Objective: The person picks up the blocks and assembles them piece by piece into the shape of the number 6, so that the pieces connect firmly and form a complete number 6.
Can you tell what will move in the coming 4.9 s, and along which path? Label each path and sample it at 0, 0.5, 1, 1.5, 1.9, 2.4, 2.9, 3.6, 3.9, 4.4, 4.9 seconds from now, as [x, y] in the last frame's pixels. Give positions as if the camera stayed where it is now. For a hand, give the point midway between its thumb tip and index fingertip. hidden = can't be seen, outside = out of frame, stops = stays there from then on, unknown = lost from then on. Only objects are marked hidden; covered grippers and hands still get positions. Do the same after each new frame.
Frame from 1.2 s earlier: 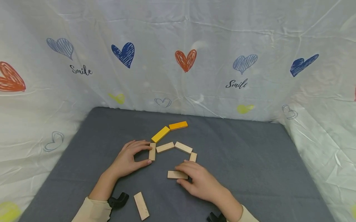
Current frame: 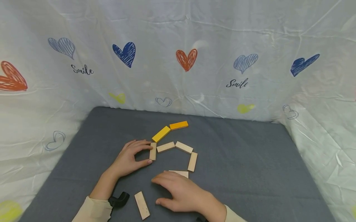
plain wooden block: [142, 205] [142, 205] [142, 206] [142, 207] [142, 208] [143, 206] [144, 202] [150, 187] [153, 181] [155, 174] [158, 170]
right hand: [151, 192] [143, 200] [138, 206] [135, 209] [135, 209] [136, 208] [138, 205] [144, 189] [147, 183] [150, 174] [152, 170]

